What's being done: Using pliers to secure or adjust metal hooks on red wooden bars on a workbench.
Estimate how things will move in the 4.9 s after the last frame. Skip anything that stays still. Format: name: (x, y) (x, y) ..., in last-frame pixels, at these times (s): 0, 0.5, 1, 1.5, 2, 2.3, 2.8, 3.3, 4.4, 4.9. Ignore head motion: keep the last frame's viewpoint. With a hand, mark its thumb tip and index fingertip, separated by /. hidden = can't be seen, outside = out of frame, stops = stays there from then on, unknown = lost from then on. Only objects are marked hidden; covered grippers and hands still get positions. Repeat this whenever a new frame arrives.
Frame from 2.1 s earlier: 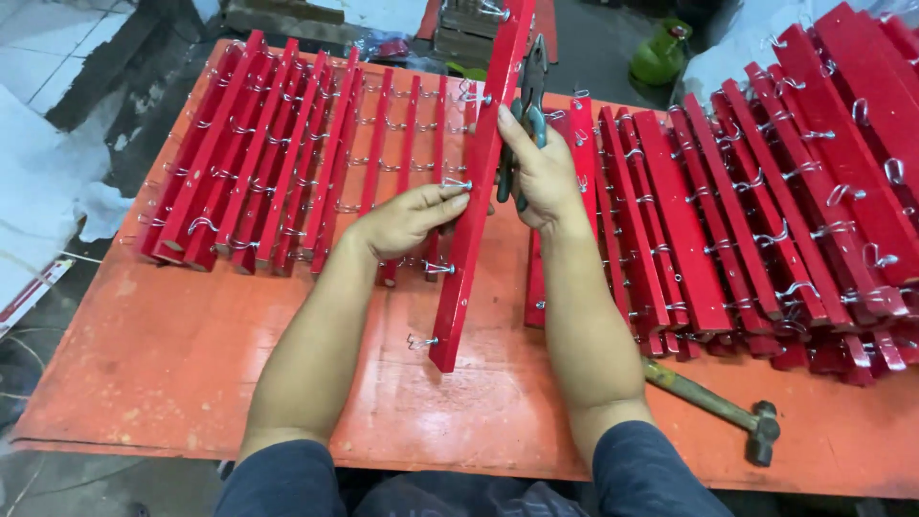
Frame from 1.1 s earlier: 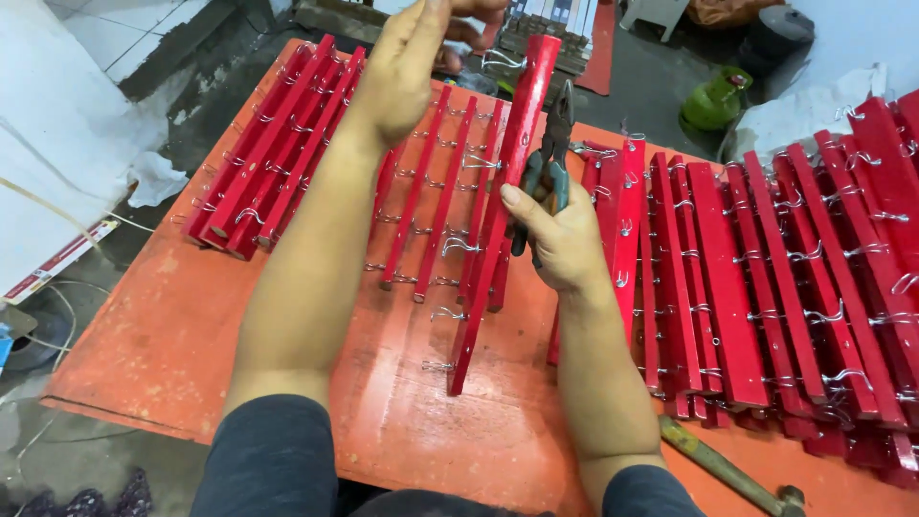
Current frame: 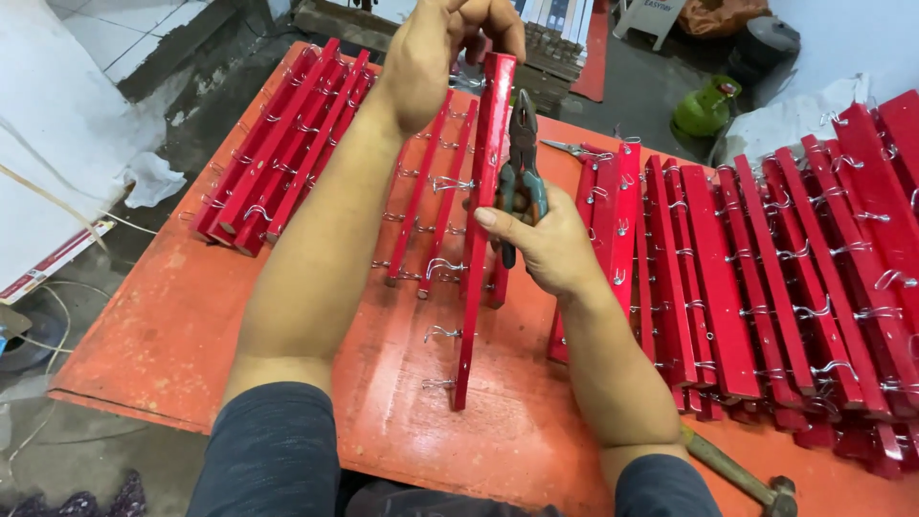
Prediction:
red wooden bar with metal hooks: (480, 230) (486, 241) (478, 261) (487, 279) (475, 304) (477, 302) (482, 297) (480, 299) (463, 300) (470, 299)
pliers with teal and black handles: (521, 172) (525, 180) (515, 190) (527, 204) (524, 237) (573, 206) (573, 202) (579, 196) (505, 238) (499, 248)
left hand: outside/(514, 56) (480, 4)/(522, 71) (496, 39)/(504, 98) (522, 60)/(523, 118) (509, 106)/(508, 156) (507, 102)/(509, 158) (519, 105)/(516, 156) (518, 106)/(513, 158) (471, 96)/(486, 148) (425, 79)/(489, 125)
right hand: (478, 214)/(506, 218) (484, 227)/(516, 225) (472, 242)/(515, 235) (488, 253)/(528, 247) (508, 273)/(523, 274) (592, 222)/(576, 240) (600, 212)/(580, 225) (601, 208)/(589, 236) (520, 235)/(496, 274) (470, 286)/(476, 255)

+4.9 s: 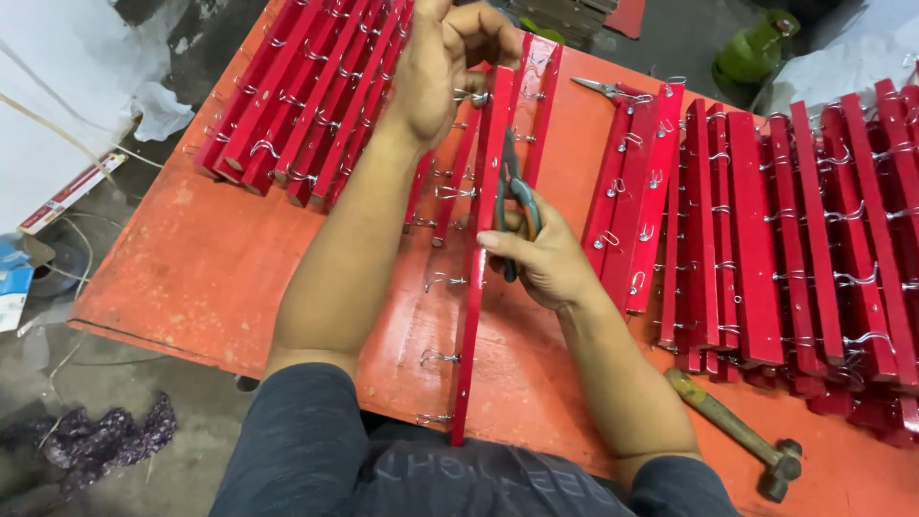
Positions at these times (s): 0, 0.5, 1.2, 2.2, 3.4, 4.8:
red wooden bar with metal hooks: (481, 251) (484, 237) (484, 244) (485, 249) (476, 242) (484, 156)
pliers with teal and black handles: (515, 197) (520, 171) (516, 172) (557, 235) (526, 250) (514, 160)
left hand: outside/(512, 51) (440, 78)/(512, 94) (481, 102)/(506, 101) (517, 146)/(534, 104) (506, 149)/(515, 101) (442, 118)/(474, 85)
right hand: (482, 237)/(490, 203) (485, 211)/(505, 190) (485, 223)/(498, 192) (562, 250)/(550, 266) (547, 225)/(546, 299) (471, 208)/(497, 199)

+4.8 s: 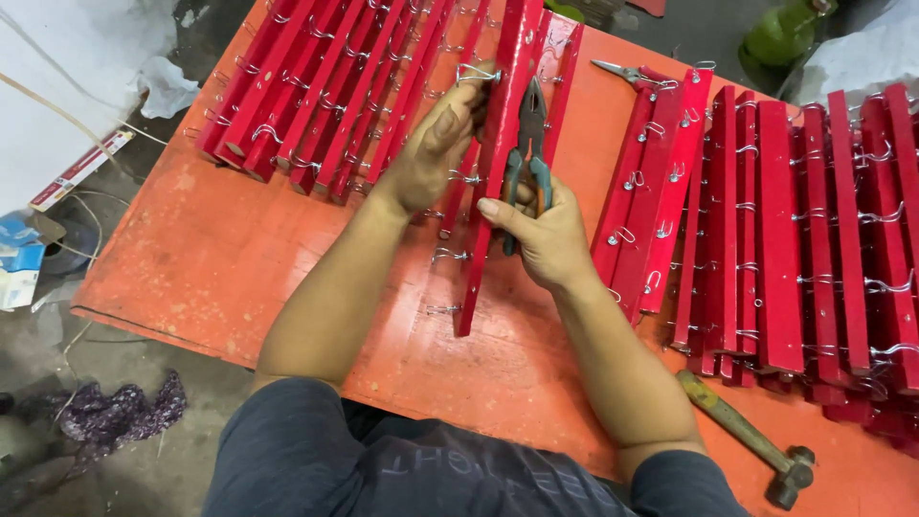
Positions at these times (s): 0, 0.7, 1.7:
pliers with teal and black handles: (530, 155) (537, 171) (571, 213)
left hand: (455, 111)/(489, 73) (477, 136)/(496, 89) (521, 178)/(533, 104)
right hand: (483, 205)/(510, 196) (487, 221)/(500, 187) (575, 223)/(565, 241)

